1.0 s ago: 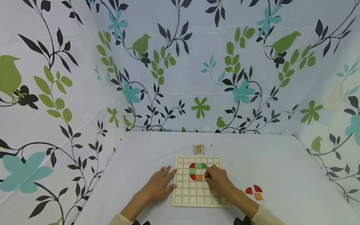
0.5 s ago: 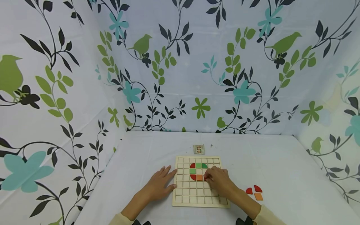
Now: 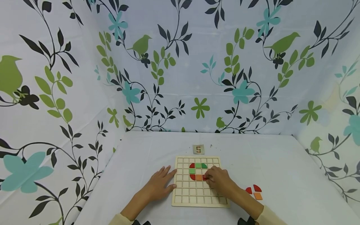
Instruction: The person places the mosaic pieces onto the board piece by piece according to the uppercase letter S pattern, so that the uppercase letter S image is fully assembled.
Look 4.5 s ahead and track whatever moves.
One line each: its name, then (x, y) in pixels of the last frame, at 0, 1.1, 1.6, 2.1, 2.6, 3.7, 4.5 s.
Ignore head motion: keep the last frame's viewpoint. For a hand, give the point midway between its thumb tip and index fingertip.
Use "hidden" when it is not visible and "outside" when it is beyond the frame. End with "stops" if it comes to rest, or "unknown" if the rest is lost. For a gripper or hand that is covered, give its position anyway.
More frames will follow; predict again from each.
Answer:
orange square tile: (258, 196) (257, 196) (256, 193) (257, 181) (224, 176) (206, 184) (206, 184)
right hand: (203, 179) (250, 194) (250, 192) (252, 181) (218, 176) (202, 187) (233, 175)

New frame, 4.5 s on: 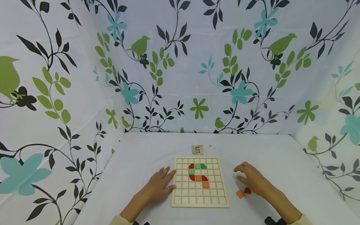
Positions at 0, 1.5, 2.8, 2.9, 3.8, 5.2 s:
red quarter-circle tile: hidden (256, 182) (212, 185) (209, 187) (206, 191) (205, 190)
right hand: (232, 175) (250, 183) (207, 185) (204, 188) (203, 193) (242, 189)

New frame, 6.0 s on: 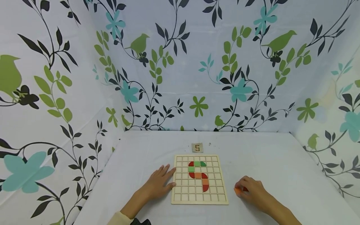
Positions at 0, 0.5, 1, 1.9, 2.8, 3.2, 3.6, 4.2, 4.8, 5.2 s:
orange square tile: (238, 191) (235, 183) (234, 174) (203, 177) (199, 190) stops
red quarter-circle tile: (247, 188) (247, 188) (247, 188) (247, 188) (247, 188) (247, 188) (246, 186) (244, 184) (242, 182) (240, 180)
right hand: (231, 191) (230, 184) (228, 174) (198, 180) (195, 193) (196, 193) (222, 181) (238, 185) (236, 184) (235, 182)

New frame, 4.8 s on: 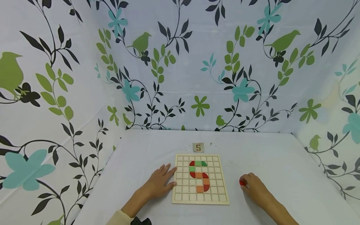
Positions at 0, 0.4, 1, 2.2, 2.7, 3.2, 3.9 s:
red quarter-circle tile: (242, 182) (241, 181) (234, 172) (192, 186) stops
right hand: (237, 184) (236, 182) (229, 174) (187, 187) (188, 190) stops

